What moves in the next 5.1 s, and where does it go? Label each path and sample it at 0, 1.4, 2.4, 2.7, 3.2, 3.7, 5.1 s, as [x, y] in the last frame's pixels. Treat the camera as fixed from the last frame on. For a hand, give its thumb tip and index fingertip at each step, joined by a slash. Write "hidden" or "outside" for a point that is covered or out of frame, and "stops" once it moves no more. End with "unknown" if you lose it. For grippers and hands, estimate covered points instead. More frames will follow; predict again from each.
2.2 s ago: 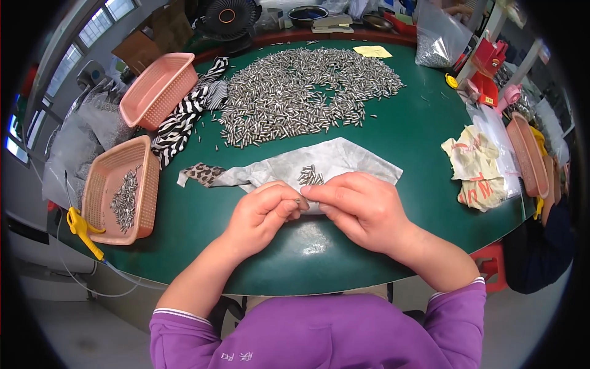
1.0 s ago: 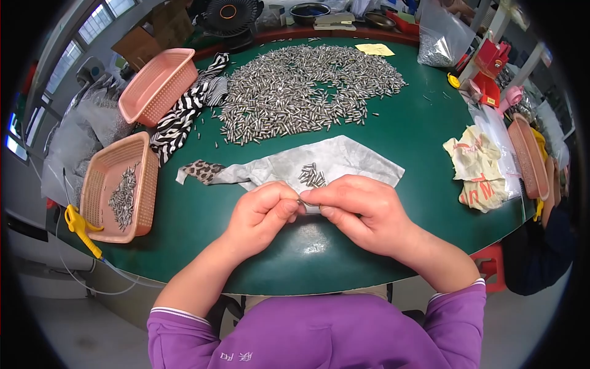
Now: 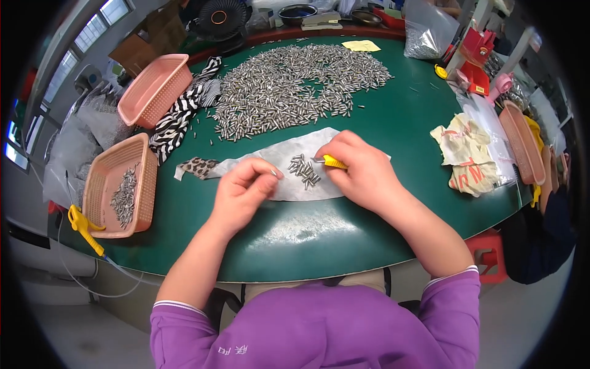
yellow utility knife: [333, 162] [326, 202] [301, 196] stops
small metal pin: hidden [306, 207] [291, 192] [286, 188] stops
left hand: [270, 174]/[274, 175] [298, 206]/[303, 193] [287, 191]/[289, 191] [284, 189]/[287, 192] [285, 188]/[287, 190] [282, 186]/[288, 188] [287, 193]/[285, 187]
right hand: [332, 168]/[323, 157] [310, 201]/[300, 182] [314, 198]/[297, 184] [318, 187]/[300, 173] [309, 197]/[298, 182] stops

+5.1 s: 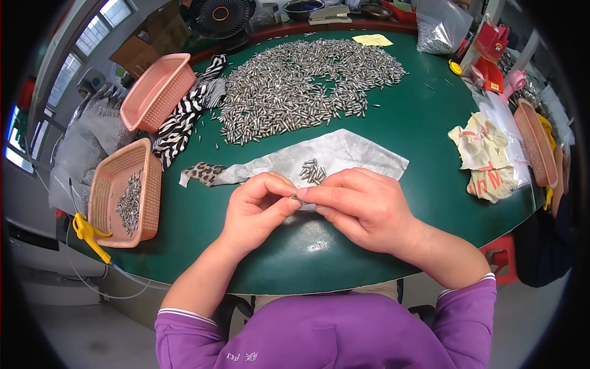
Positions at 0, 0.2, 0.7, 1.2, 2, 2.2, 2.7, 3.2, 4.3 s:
yellow utility knife: [310, 207] [332, 192] [309, 207] [322, 195] [344, 174] [311, 206] [334, 193] [310, 207] hidden
small metal pin: [294, 196] [294, 197] [294, 197] [296, 199] [306, 209] [295, 198] [296, 200] [295, 198] [306, 207]
left hand: [297, 202]/[295, 196] [296, 204]/[294, 196] [296, 203]/[292, 196] [298, 207]/[295, 200] [304, 217]/[303, 211] [296, 205]/[293, 198] [297, 207]/[294, 200] [297, 204]/[293, 197] [305, 214]/[304, 208]
right hand: [326, 206]/[306, 194] [328, 203]/[307, 192] [325, 206]/[306, 195] [330, 199]/[309, 186] [337, 187]/[315, 173] [327, 205]/[307, 192] [329, 205]/[307, 194] [326, 207]/[307, 194] [327, 195]/[311, 182]

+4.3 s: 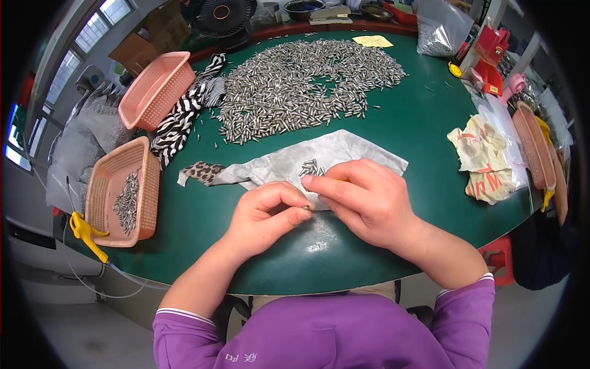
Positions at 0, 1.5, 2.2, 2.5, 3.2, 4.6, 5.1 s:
yellow utility knife: hidden [339, 178] [335, 173] [333, 170] [338, 179] [339, 187] [316, 205]
left hand: [305, 215]/[304, 209] [302, 205]/[308, 211] [305, 209]/[310, 213] [304, 207]/[311, 211] [119, 185]/[122, 186] [301, 203]/[302, 196] [297, 199]/[304, 197]
right hand: [328, 196]/[312, 183] [332, 194]/[312, 180] [327, 199]/[310, 184] [336, 184]/[323, 162] [337, 186]/[332, 176] [328, 199]/[320, 176] [331, 205]/[310, 192]

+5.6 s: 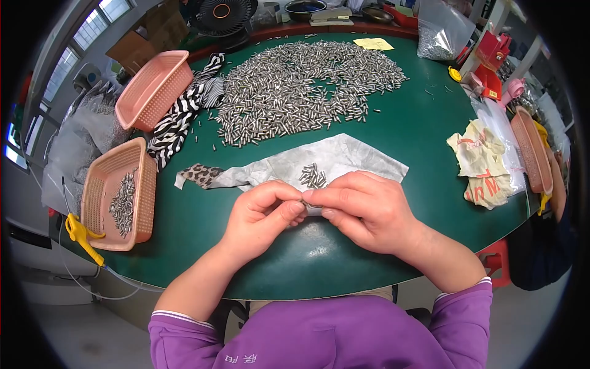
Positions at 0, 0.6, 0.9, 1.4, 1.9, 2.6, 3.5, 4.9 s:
yellow utility knife: [315, 211] [313, 210] [338, 194] [314, 210] [313, 210] [311, 210] [336, 195] [313, 210]
left hand: [299, 205]/[304, 204] [296, 202]/[302, 204] [295, 202]/[302, 205] [295, 201]/[301, 203] [297, 204]/[301, 200] [298, 203]/[292, 194] [301, 208]/[294, 200] [301, 209]/[293, 199]
right hand: [329, 210]/[311, 195] [327, 209]/[309, 195] [332, 210]/[310, 195] [329, 208]/[310, 194] [333, 200]/[316, 182] [326, 208]/[308, 192] stops

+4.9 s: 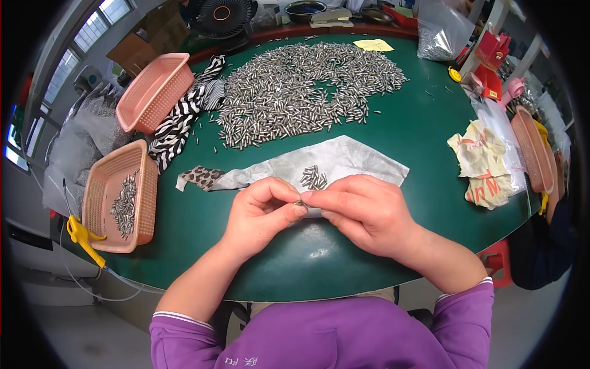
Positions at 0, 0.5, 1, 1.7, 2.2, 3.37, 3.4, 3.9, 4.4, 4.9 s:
yellow utility knife: [314, 212] [316, 212] [328, 201] [345, 186] [315, 211] [344, 182] [342, 184] [313, 211] [330, 193] [343, 179]
left hand: [302, 210]/[295, 201] [302, 210]/[297, 201] [303, 214]/[299, 206] [306, 217]/[303, 211] [301, 207]/[297, 199] [305, 210]/[312, 215] [303, 208]/[310, 212] [300, 205]/[295, 197] [304, 213]/[302, 208] [259, 164]/[267, 170]
right hand: [329, 212]/[310, 197] [330, 211]/[311, 196] [334, 206]/[313, 190] [340, 199]/[315, 182] [330, 210]/[311, 196] [336, 201]/[314, 185] [335, 201]/[316, 184] [329, 209]/[311, 194] [335, 200]/[320, 180] [337, 184]/[341, 176]

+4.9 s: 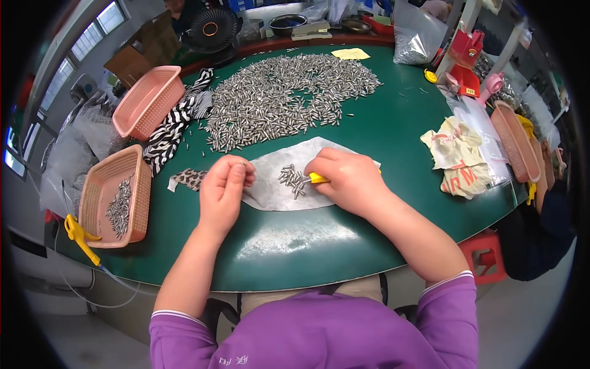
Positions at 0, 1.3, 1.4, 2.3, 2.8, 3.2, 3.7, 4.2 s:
yellow utility knife: [319, 178] [285, 179] [293, 174] [309, 189] [301, 154] hidden hidden hidden
small metal pin: hidden hidden hidden [280, 193] [269, 181] [266, 181] [271, 187] [271, 185]
left hand: [242, 165]/[249, 171] [263, 186]/[268, 171] [268, 177]/[273, 167] [278, 199]/[275, 190] [271, 187]/[265, 180] [269, 188]/[263, 181] [273, 194]/[268, 186] [272, 191]/[269, 185]
right hand: [314, 184]/[317, 175] [273, 183]/[257, 165] [275, 179]/[260, 156] [287, 200]/[274, 168] [301, 160]/[288, 143] [298, 190]/[281, 180] stops

